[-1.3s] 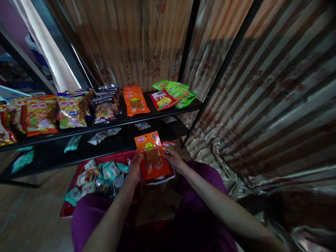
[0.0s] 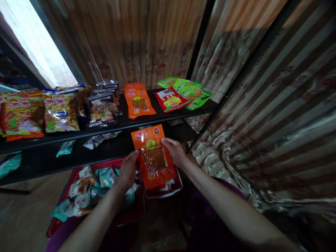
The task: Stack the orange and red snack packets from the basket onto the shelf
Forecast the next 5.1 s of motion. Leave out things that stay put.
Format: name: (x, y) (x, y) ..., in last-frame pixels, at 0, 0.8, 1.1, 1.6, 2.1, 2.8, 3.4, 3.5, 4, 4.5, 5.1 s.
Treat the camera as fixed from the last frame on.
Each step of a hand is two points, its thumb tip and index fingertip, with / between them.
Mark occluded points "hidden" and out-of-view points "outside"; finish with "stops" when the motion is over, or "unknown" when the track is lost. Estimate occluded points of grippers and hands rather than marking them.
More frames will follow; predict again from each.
orange snack packet: (154, 157) (141, 151) (143, 150) (142, 151) (145, 154) (140, 157) (145, 164) (146, 164) (147, 163) (145, 162) (144, 157)
left hand: (141, 151)/(144, 153) (133, 154)/(136, 152) (142, 166)/(139, 153) (141, 170)/(138, 154) (142, 171)/(139, 157) unknown
right hand: (161, 141)/(159, 144) (153, 159)/(151, 155) (154, 159)/(152, 155) (157, 166)/(153, 156) (158, 168)/(153, 158) (146, 186)/(137, 171) (154, 148)/(153, 146) (154, 149)/(154, 147) (156, 146)/(156, 145) (155, 149)/(154, 148) (155, 153)/(154, 149)

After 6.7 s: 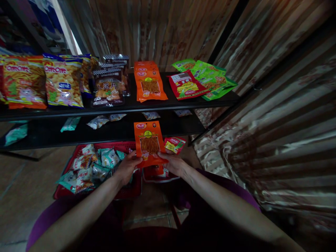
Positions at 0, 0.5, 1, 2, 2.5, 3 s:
orange snack packet: (149, 143) (152, 151) (155, 159) (152, 66) (152, 83) (152, 83)
left hand: (146, 158)/(145, 151) (148, 163)/(150, 159) unknown
right hand: (158, 153)/(156, 148) (161, 166)/(155, 158) (167, 166)/(160, 166) (163, 71)/(160, 71) (161, 89)/(162, 87) (162, 82)/(166, 77)

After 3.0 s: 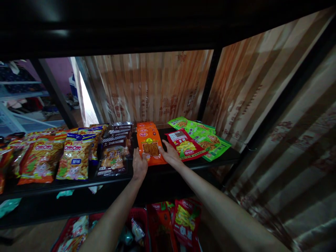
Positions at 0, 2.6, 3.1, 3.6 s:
right hand: (159, 147)/(163, 141) (158, 134)/(156, 133) (158, 135)/(159, 133) (162, 144)/(163, 137)

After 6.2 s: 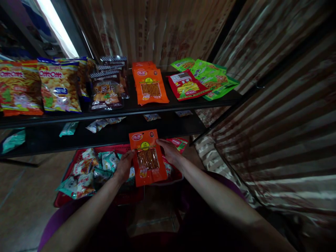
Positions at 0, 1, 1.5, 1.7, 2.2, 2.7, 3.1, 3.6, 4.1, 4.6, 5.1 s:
orange snack packet: (147, 157) (150, 150) (136, 163) (140, 158) (147, 148) (147, 143) (147, 144) (148, 143) (151, 144) (141, 148) (147, 162)
right hand: (155, 141)/(155, 140) (157, 148)/(157, 147) (113, 179)/(118, 176) (103, 194)/(105, 185) (163, 144)/(161, 145) (159, 148)/(159, 144) (158, 158)/(155, 146) (160, 158)/(155, 147) (160, 150)/(157, 143) (147, 163)/(144, 151) (155, 144)/(154, 141)

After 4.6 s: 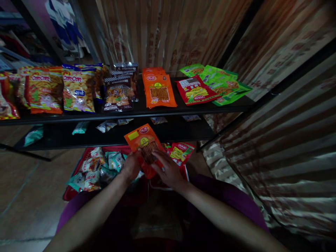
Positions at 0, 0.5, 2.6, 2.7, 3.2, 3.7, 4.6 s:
orange snack packet: (148, 150) (153, 164) (157, 158) (156, 162) (155, 162) (156, 159) (161, 85)
left hand: (143, 149)/(145, 148) (146, 157)/(147, 155) (152, 160)/(153, 156) (150, 161)/(148, 158) (151, 169)/(152, 166) (147, 168)/(148, 164) (152, 91)/(152, 90)
right hand: (153, 165)/(151, 152) (161, 146)/(161, 144) (162, 166)/(158, 156) (163, 167)/(158, 158) (168, 171)/(165, 166) (171, 171)/(166, 167) (171, 90)/(168, 89)

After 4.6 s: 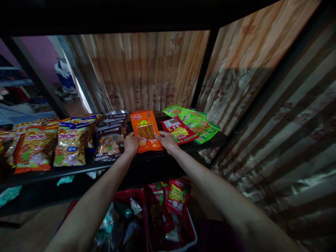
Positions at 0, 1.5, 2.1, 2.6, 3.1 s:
left hand: (139, 137)/(139, 135) (146, 142)/(138, 134) stops
right hand: (155, 136)/(152, 134) (153, 135)/(156, 127) stops

